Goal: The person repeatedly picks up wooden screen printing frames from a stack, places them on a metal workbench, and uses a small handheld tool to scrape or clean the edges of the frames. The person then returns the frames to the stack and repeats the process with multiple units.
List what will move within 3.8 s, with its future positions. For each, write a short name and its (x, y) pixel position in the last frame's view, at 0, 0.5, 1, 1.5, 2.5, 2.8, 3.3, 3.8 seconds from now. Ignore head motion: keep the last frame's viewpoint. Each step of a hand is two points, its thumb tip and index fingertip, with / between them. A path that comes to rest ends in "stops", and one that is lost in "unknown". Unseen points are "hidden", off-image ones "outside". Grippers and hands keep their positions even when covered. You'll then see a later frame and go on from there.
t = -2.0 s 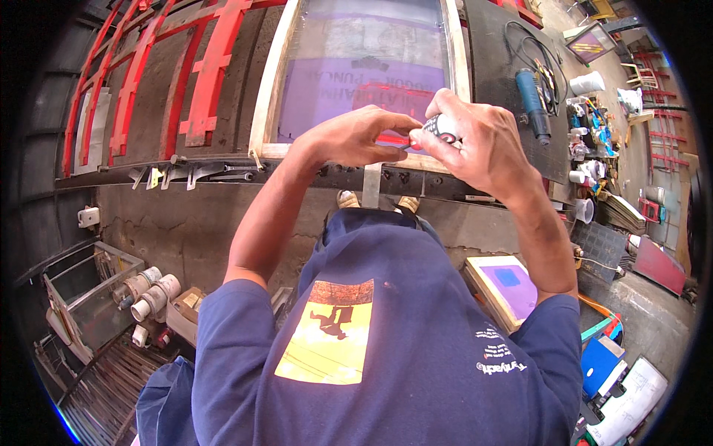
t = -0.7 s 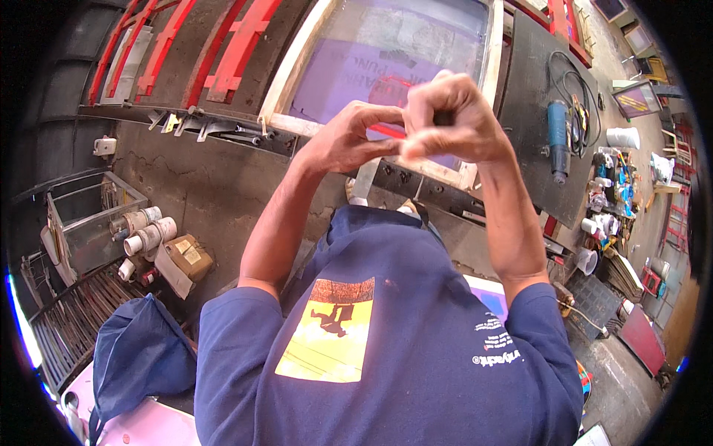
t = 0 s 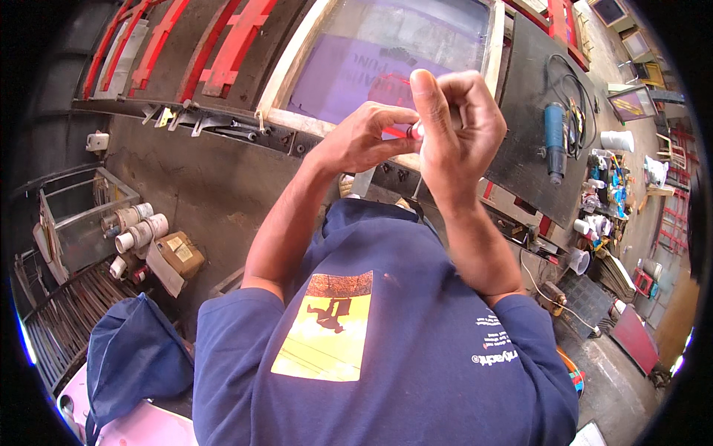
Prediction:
screwdriver with stars-and-stripes handle: (417, 130) (408, 130) (412, 149) (412, 139) (423, 137) (430, 131) (443, 138) (430, 150)
left hand: (422, 145)/(424, 129) (420, 145)/(421, 123) (413, 158)/(421, 135) (426, 156)/(420, 136) (426, 157)/(434, 133) (426, 148)/(429, 127) (420, 164)/(424, 141) (412, 165)/(419, 144)
right hand: (416, 75)/(425, 108) (369, 91)/(389, 107) (396, 114)/(407, 128) (395, 95)/(410, 117) (424, 150)/(430, 139) (420, 79)/(426, 92) (395, 153)/(420, 145) (406, 204)/(433, 177)

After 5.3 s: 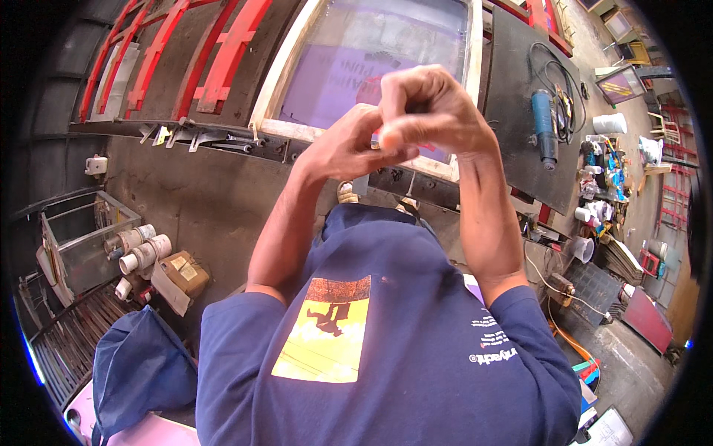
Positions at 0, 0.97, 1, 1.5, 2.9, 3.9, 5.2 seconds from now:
screwdriver with stars-and-stripes handle: (379, 140) (422, 111) (425, 112) (441, 117) (362, 186) (390, 208) (480, 214)
wooden screen printing frame with purple mesh: (377, 60) (377, 60) (377, 60) (377, 60) (377, 60) (377, 60) (390, 53)
T-shaped metal bracket: (361, 184) (361, 184) (361, 184) (361, 184) (228, 179) (219, 142) (219, 142)
left hand: (410, 152)/(405, 137) (428, 139)/(417, 98) (428, 140)/(419, 100) (353, 167)/(337, 167) (263, 188)/(270, 192) (341, 174)/(331, 173) (272, 72)/(272, 81)
right hand: (375, 139)/(397, 131) (407, 122)/(419, 94) (410, 121)/(421, 93) (456, 121)/(455, 103) (386, 203)/(374, 179) (402, 221)/(392, 196) (476, 221)/(473, 211)

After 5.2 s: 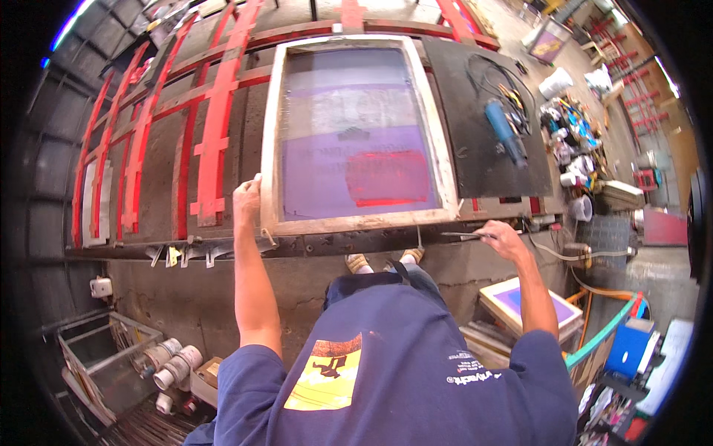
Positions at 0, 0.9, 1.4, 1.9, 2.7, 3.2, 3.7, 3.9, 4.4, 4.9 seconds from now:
screwdriver with stars-and-stripes handle: (481, 235) (486, 230) (486, 230) (486, 230) (486, 230) (486, 230) (480, 232) (504, 237) (448, 219) (396, 195)
wooden screen printing frame with purple mesh: (353, 125) (336, 104) outside (329, 27) (351, 118) (359, 129) (347, 135) stops
left hand: (259, 177)/(260, 184) (248, 137)/(226, 158) unknown
right hand: (480, 241)/(474, 234) (425, 168)/(426, 173) unknown

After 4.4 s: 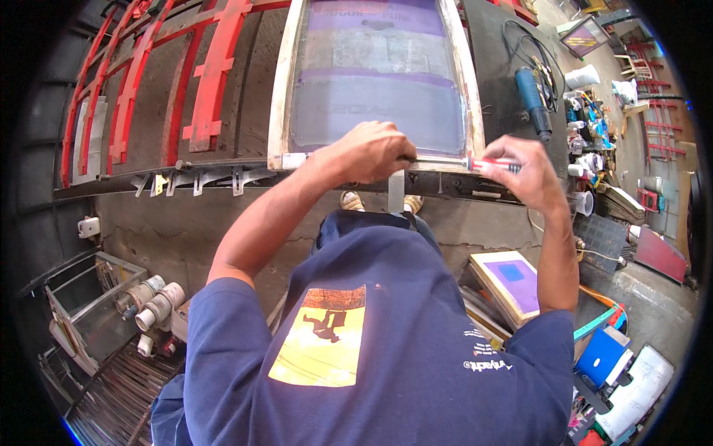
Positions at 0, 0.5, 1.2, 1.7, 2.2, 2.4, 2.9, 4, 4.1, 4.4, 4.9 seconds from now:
screwdriver with stars-and-stripes handle: (486, 165) (433, 125) (435, 131) (421, 142) (425, 125) (421, 136) hidden (447, 145) (450, 141) (450, 143) (438, 126)
left hand: (408, 165)/(409, 156) (395, 155)/(400, 154) (394, 157)/(404, 158) (382, 128)/(392, 109) (411, 147)/(404, 136) (421, 148)/(420, 134) (422, 160)/(421, 147) (426, 167)/(434, 139) (429, 160)/(437, 134) (432, 156)/(438, 139) (436, 142)/(428, 132)
right hand: (485, 167)/(492, 156) (425, 114)/(442, 99) (416, 129)/(445, 117) (406, 135)/(438, 121) (402, 132)/(424, 100) (406, 103)/(420, 117) (406, 150)/(427, 138) (500, 115)/(485, 135) (483, 112)/(475, 129) (458, 128)/(467, 138) (444, 100)/(450, 114)

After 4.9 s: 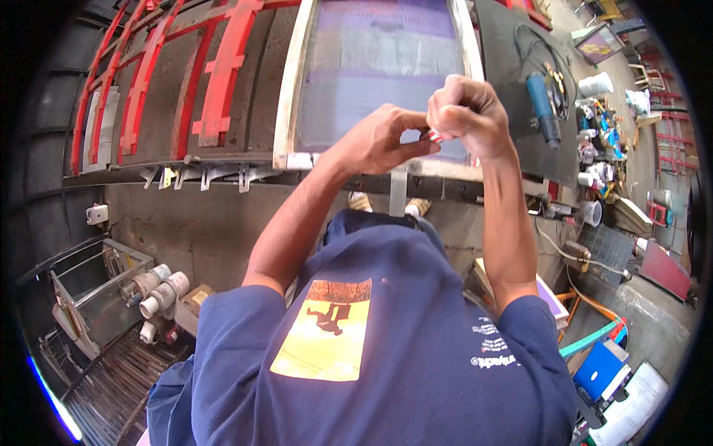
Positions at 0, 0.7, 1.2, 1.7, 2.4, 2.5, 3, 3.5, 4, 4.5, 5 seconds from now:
screwdriver with stars-and-stripes handle: (435, 136) (427, 154) (445, 124) (436, 137) (457, 141) (454, 149) (461, 141) (469, 129) (457, 140) (462, 141) (486, 171)
left hand: (438, 149)/(432, 138) (438, 168)/(425, 156) (440, 146)/(439, 129) (435, 155)/(434, 143) (453, 164)/(442, 148) (442, 172)/(436, 155) (452, 163)/(450, 145) (456, 152)/(453, 133) (445, 163)/(437, 140) (451, 161)/(448, 128) (393, 169)/(391, 158)
right hand: (445, 109)/(452, 123) (437, 140)/(451, 149) (429, 82)/(444, 92) (430, 83)/(439, 101) (444, 145)/(466, 130) (450, 166)/(458, 135) (459, 156)/(468, 127) (455, 138)/(469, 117) (447, 148)/(462, 123) (433, 152)/(460, 125) (507, 165)/(494, 151)

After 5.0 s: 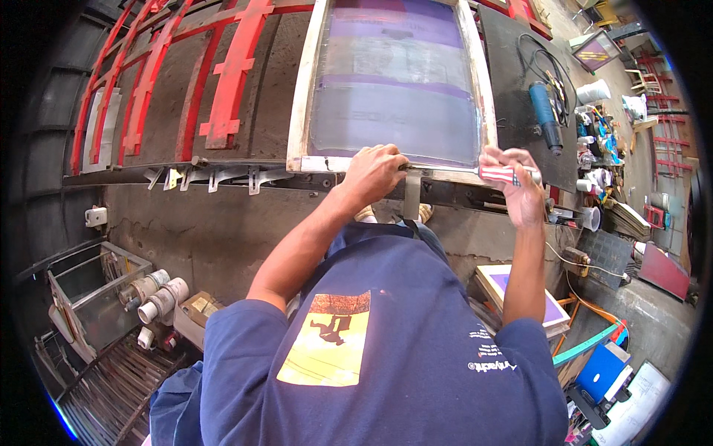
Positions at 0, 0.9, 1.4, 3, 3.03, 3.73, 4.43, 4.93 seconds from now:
screwdriver with stars-and-stripes handle: (497, 174) (507, 201) (513, 201) (486, 146) (487, 138) (480, 158) (483, 155) (485, 174)
left hand: (405, 174)/(402, 163) (404, 170)/(405, 166) (374, 197)/(376, 192) (478, 169)/(476, 153) (480, 165)/(475, 151) (480, 167)/(472, 158) (483, 165)/(469, 156) (484, 186)/(486, 166)
right hand: (517, 168)/(504, 155) (494, 195)/(490, 189) (495, 189)/(491, 186) (471, 150)/(489, 135) (473, 142)/(490, 128) (504, 131)/(501, 143) (496, 110)/(499, 136) (499, 166)/(509, 170)

